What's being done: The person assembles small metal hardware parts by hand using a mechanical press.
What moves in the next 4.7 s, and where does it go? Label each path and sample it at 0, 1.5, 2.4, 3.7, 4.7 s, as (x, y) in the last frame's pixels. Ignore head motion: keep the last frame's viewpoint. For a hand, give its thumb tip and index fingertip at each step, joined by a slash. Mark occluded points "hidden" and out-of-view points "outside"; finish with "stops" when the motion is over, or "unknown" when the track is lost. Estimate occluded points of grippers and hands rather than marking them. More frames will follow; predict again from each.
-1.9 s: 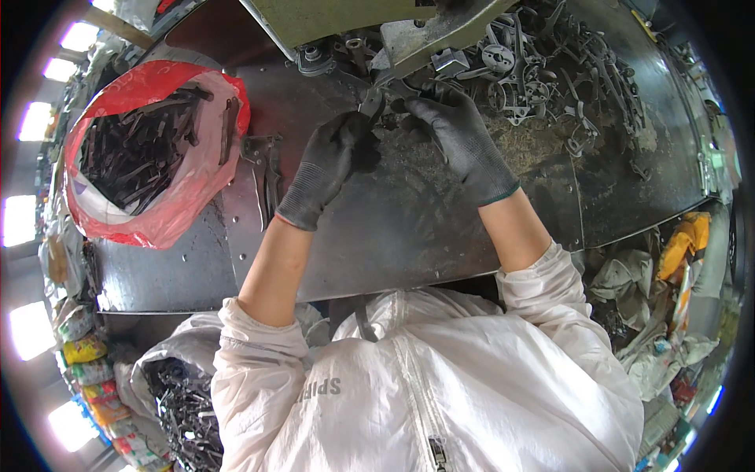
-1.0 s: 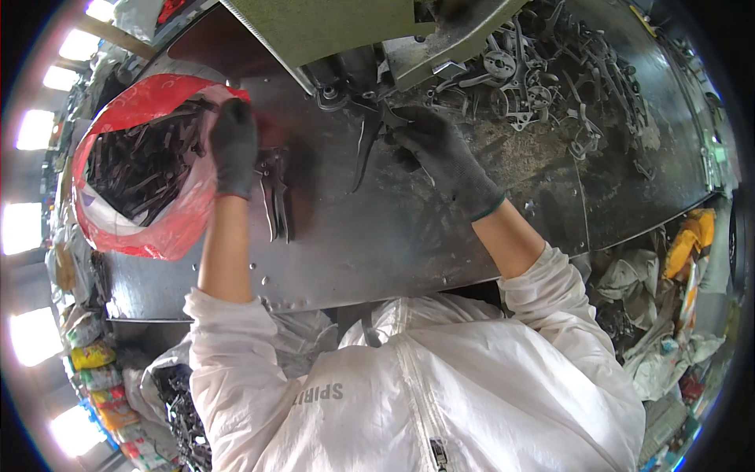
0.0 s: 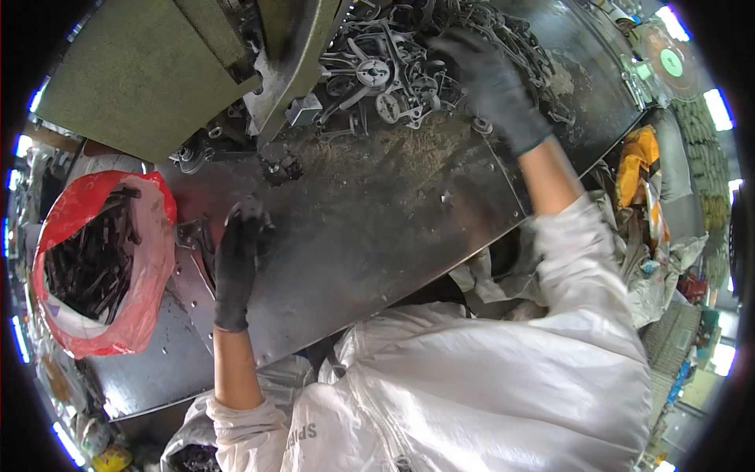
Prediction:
metal plier body: hidden (276, 169) (262, 169) (242, 274) (242, 274)
dark metal lever handle: (250, 212) (270, 196) (266, 209) hidden hidden
metal plier body: hidden hidden hidden (425, 105) (281, 160)
dark metal lever handle: hidden hidden hidden (234, 212) (258, 172)
left hand: (255, 232)/(254, 212) (165, 213)/(166, 196) (107, 263)/(97, 260) (245, 224)/(255, 217) (262, 194)/(262, 173)
right hand: (470, 71)/(441, 48) (301, 168)/(298, 159) (291, 180)/(284, 167) (432, 127)/(427, 105) (285, 171)/(279, 163)

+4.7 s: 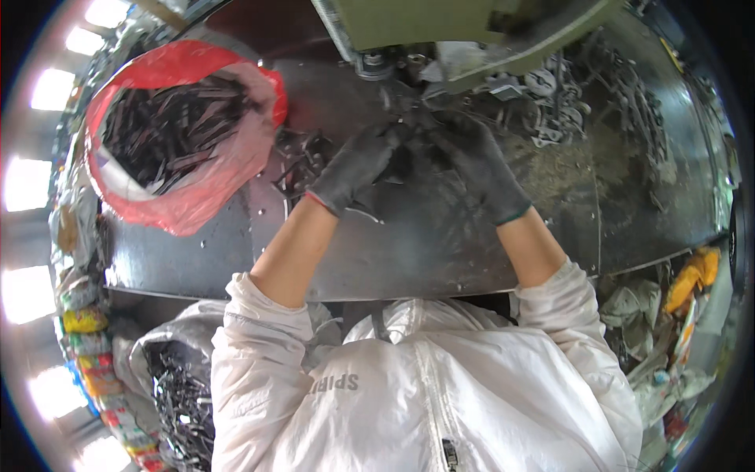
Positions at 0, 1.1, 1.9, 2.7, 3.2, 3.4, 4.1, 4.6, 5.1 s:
metal plier body: (427, 118) (434, 127) (340, 112) stops
dark metal lever handle: (395, 118) (413, 164) (327, 136) stops
metal plier body: hidden hidden (571, 72) (476, 117) (440, 112) (431, 119) (423, 124) (418, 113) (357, 212)
dark metal lever handle: hidden hidden hidden (368, 123) (403, 113) (391, 115) (410, 157) hidden hidden
dark metal lever handle: hidden hidden hidden hidden hidden hidden hidden (436, 138) (384, 121)
left hand: (393, 140)/(398, 121) (236, 135)/(239, 125) (395, 163)/(382, 130) (354, 157)/(354, 143) (405, 127)/(410, 132) (391, 138)/(398, 135) (240, 110)/(248, 99) (425, 168)/(422, 168) (385, 134)/(382, 149)
right hand: (429, 130)/(423, 119) (436, 143)/(431, 138) (582, 88)/(561, 72) (466, 119)/(461, 112) (433, 128)/(428, 112) (432, 138)/(429, 122) (437, 142)/(431, 132) (436, 138)/(435, 124) (548, 103)/(552, 89)

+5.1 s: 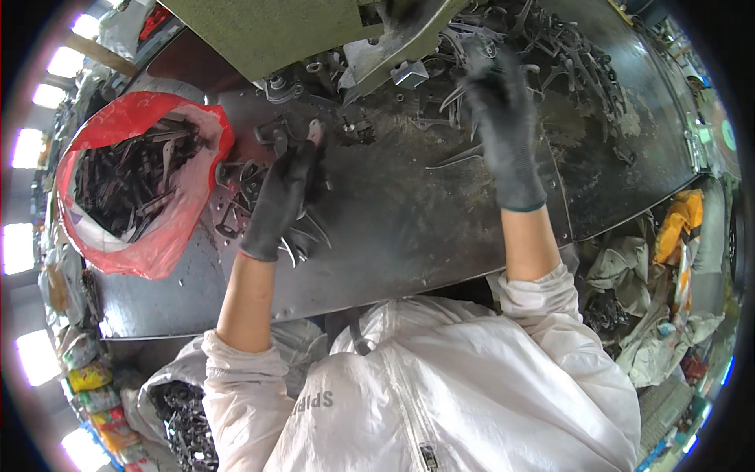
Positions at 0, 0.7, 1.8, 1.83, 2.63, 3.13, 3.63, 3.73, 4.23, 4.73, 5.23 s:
metal plier body: (478, 65) (348, 127) (347, 119) (349, 118) (300, 211) stops
dark metal lever handle: (314, 136) (332, 152) hidden hidden hidden hidden hidden hidden hidden hidden hidden
metal plier body: hidden hidden hidden hidden (372, 118) (346, 131) (340, 121) (343, 128) (348, 126) (318, 217) (318, 217)
dark metal lever handle: hidden hidden (349, 154) (366, 150) (330, 130) (329, 156) (325, 156) (340, 161) (329, 144) hidden hidden
metal plier body: hidden hidden hidden hidden hidden hidden hidden hidden hidden (419, 96) (351, 116)
dark metal lever handle: hidden hidden hidden hidden hidden hidden hidden (169, 137) (303, 159) (326, 138) (319, 127)
left hand: (315, 148)/(318, 163) (309, 143)/(308, 139) (313, 178)/(304, 150) (340, 174)/(330, 147) (328, 140)/(333, 139) (255, 132)/(252, 122) (177, 157)/(169, 154) (178, 148)/(171, 145) (307, 187)/(296, 163) (327, 163)/(329, 161) (331, 142)/(331, 135)
right hand: (470, 80)/(474, 66) (366, 141)/(362, 130) (362, 150)/(359, 138) (368, 142)/(364, 130) (378, 127)/(371, 115) (366, 147)/(360, 126) (366, 143)/(364, 122) (368, 151)/(366, 131) (363, 155)/(359, 136) (416, 88)/(409, 68) (358, 134)/(355, 124)

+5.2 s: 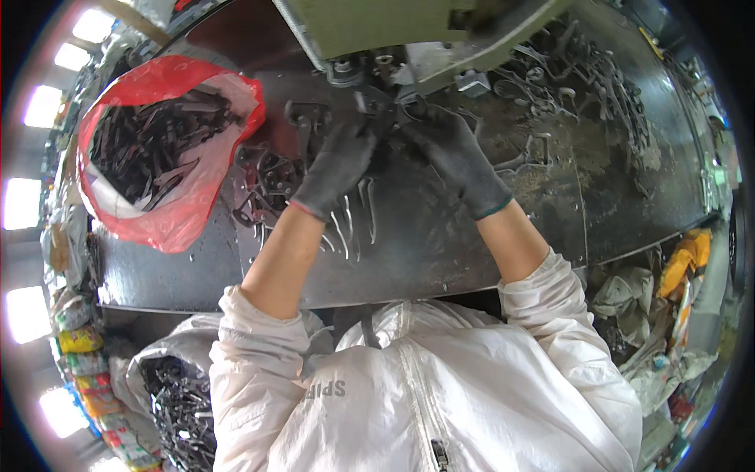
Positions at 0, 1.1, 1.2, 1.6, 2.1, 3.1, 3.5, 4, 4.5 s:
metal plier body: (407, 112) (410, 126) (407, 128) (361, 143) (361, 143) hidden hidden hidden hidden
dark metal lever handle: (369, 118) (383, 162) (376, 160) hidden hidden hidden hidden hidden hidden
metal plier body: hidden hidden hidden hidden hidden (475, 103) (455, 125) (431, 117) (410, 107)
dark metal lever handle: hidden (264, 109) (305, 129) (422, 141) (406, 150) (354, 137) (352, 131) (387, 116) (381, 109)
left hand: (380, 135)/(380, 128) (276, 112)/(274, 93) (309, 147)/(305, 117) (405, 162)/(403, 148) (400, 169)/(398, 164) (353, 151)/(361, 153) (353, 138)/(361, 148) (377, 139)/(383, 124) (378, 119)/(381, 114)
right hand: (412, 131)/(409, 121) (420, 149)/(415, 136) (414, 149)/(409, 136) (452, 98)/(453, 93) (449, 97)/(433, 83) (476, 98)/(465, 81) (485, 135)/(468, 103) (430, 111)/(420, 109) (412, 122)/(406, 115)

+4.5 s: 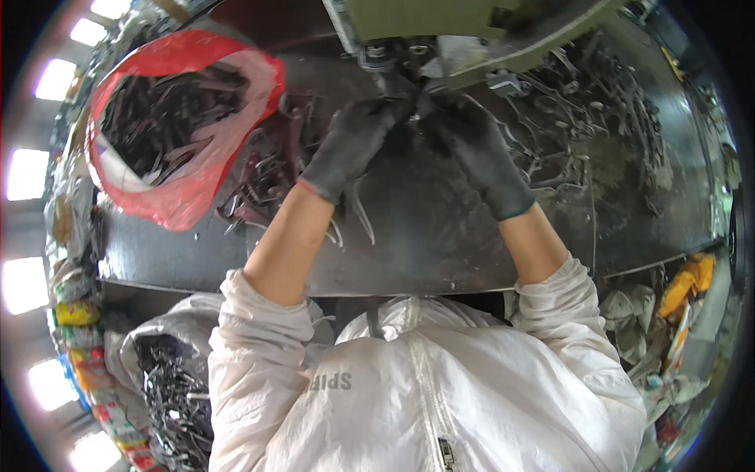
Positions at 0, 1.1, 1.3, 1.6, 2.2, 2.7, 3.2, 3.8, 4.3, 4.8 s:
metal plier body: (431, 100) (422, 115) (437, 108) (428, 115) (349, 143) stops
dark metal lever handle: (399, 100) (391, 147) (406, 139) (414, 158) hidden hidden hidden hidden hidden hidden
metal plier body: hidden hidden hidden hidden hidden (511, 94) (485, 122) (435, 107) (429, 123) (423, 127)
dark metal lever handle: hidden hidden hidden hidden (420, 132) (391, 129) (393, 112) (398, 107) (390, 145) (411, 160)
left hand: (396, 110)/(398, 106) (208, 119)/(207, 107) (211, 140)/(203, 129) (191, 139)/(191, 133) (405, 165)/(413, 150) (391, 143)/(393, 139) (389, 125)/(388, 125) (402, 122)/(406, 109) (250, 97)/(251, 86) (195, 150)/(182, 130)
right hand: (432, 116)/(424, 109) (429, 118)/(425, 123) (436, 119)/(430, 120) (435, 122)/(430, 131) (464, 133)/(446, 112) (517, 112)/(495, 91) (467, 121)/(464, 107) (435, 121)/(431, 114) (438, 129)/(436, 132) (432, 133)/(431, 133)

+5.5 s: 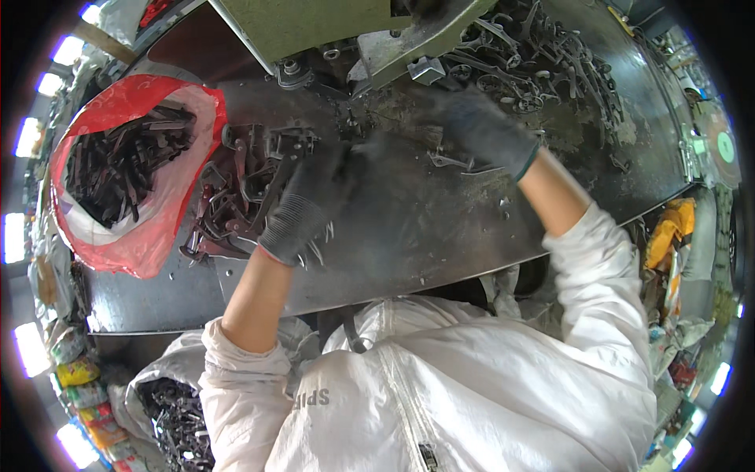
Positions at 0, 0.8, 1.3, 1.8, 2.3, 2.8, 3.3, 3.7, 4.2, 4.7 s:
metal plier body: (446, 106) (376, 105) (383, 112) (381, 122) (353, 125) (302, 145) hidden hidden hidden hidden
dark metal lever handle: (344, 156) (341, 109) (358, 147) (374, 162) (332, 164) hidden hidden hidden hidden hidden
metal plier body: hidden hidden hidden hidden hidden (501, 56) (403, 99) (386, 111) (377, 117) (373, 122)
dark metal lever handle: hidden hidden hidden hidden (218, 125) (368, 132) (348, 117) (355, 112) (347, 153) (373, 160)
left hand: (366, 171)/(362, 152) (347, 131)/(351, 124) (204, 112)/(202, 112) (173, 163)/(166, 152) (213, 140)/(228, 131) (363, 161)/(371, 157) (343, 130)/(349, 133) (356, 118)/(352, 123) (286, 111)/(284, 101) (164, 138)/(163, 128)
right hand: (445, 135)/(426, 120) (373, 119)/(369, 120) (388, 118)/(384, 125) (381, 131)/(377, 138) (391, 113)/(386, 94) (489, 55)/(489, 47) (409, 100)/(405, 101) (385, 117)/(381, 110) (389, 125)/(386, 125) (382, 129)/(381, 131)

